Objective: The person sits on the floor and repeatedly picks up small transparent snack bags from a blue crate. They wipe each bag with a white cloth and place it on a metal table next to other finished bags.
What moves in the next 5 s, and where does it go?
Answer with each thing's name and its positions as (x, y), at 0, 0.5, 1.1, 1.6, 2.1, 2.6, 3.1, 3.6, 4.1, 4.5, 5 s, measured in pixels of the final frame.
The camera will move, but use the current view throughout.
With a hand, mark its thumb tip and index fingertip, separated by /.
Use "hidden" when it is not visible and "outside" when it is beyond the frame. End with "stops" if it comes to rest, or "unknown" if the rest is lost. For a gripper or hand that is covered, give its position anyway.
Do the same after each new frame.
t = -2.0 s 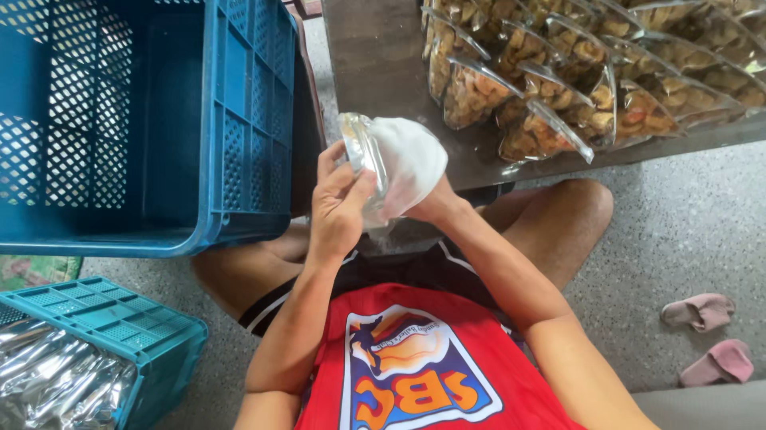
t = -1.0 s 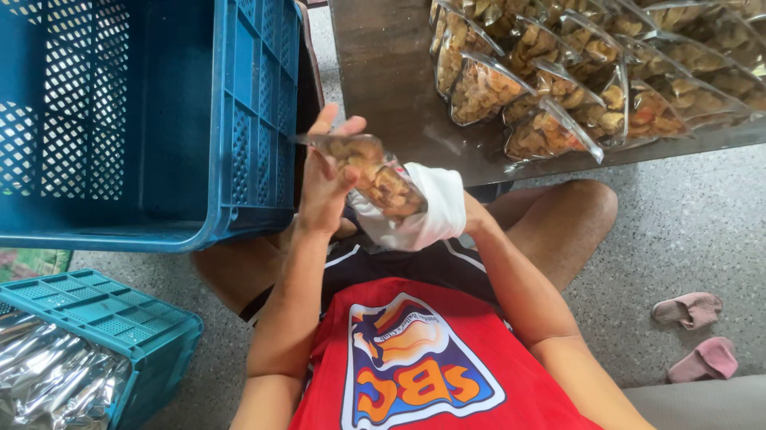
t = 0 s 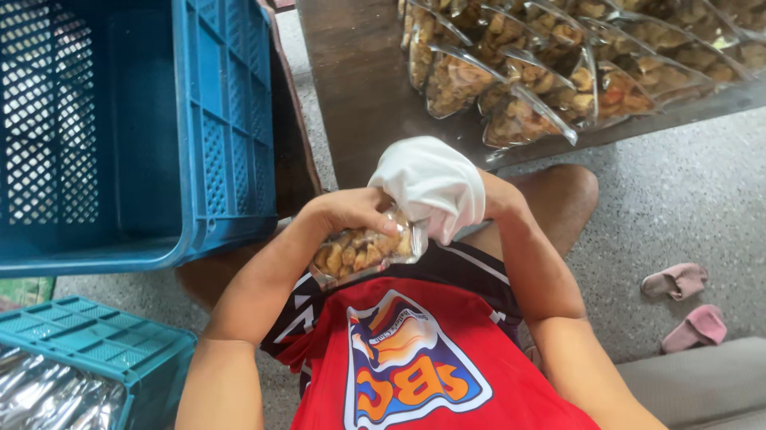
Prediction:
transparent snack bag: (365, 250) (399, 166) (390, 160) (389, 158) (393, 159) (394, 160) (387, 144) (384, 144) (377, 164) (382, 158) (385, 145)
white cloth: (429, 184) (444, 176) (424, 160) (435, 185) (436, 189) (436, 189) (435, 188) (422, 186) (435, 164) (433, 170) (435, 172)
left hand: (396, 229)/(420, 202) (401, 158)/(404, 146) (385, 145)/(385, 136) (396, 150)/(386, 151) (394, 152)/(394, 154) (396, 154)/(392, 154) (404, 169)/(392, 137) (393, 176)/(388, 135) (363, 142)/(377, 134) (367, 130)/(371, 122) (372, 124)/(358, 118)
right hand: (435, 220)/(421, 188) (425, 184)/(432, 148) (402, 173)/(411, 141) (412, 190)/(418, 160) (411, 200)/(418, 169) (413, 202)/(419, 173) (410, 197)/(416, 171) (410, 192)/(416, 169) (429, 164)/(433, 144) (429, 163)/(434, 147) (422, 165)/(425, 136)

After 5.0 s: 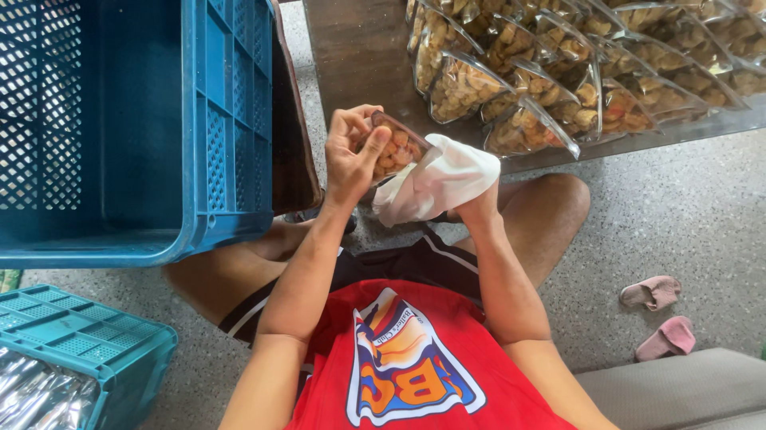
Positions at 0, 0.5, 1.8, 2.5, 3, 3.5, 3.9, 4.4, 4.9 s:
transparent snack bag: (395, 149) (394, 153) (387, 158) (376, 164) (359, 123) (360, 171) (378, 141) (401, 126) (448, 114)
white cloth: (443, 178) (440, 180) (422, 179) (424, 186) (403, 159) (395, 191) (403, 194) (513, 222) (513, 198)
left hand: (384, 128)/(369, 121) (390, 128)/(385, 124) (394, 145)/(393, 144) (385, 144)/(381, 144) (376, 149)/(368, 127) (386, 183)/(336, 131) (396, 167)/(362, 117) (423, 149)/(401, 106) (431, 152)/(402, 115)
right hand: (430, 171)/(434, 142) (425, 178)/(433, 149) (408, 164)/(412, 149) (413, 170)/(414, 152) (384, 157)/(391, 128) (362, 197)/(356, 168) (380, 185)/(378, 159) (514, 209)/(515, 179) (553, 171)/(556, 138)

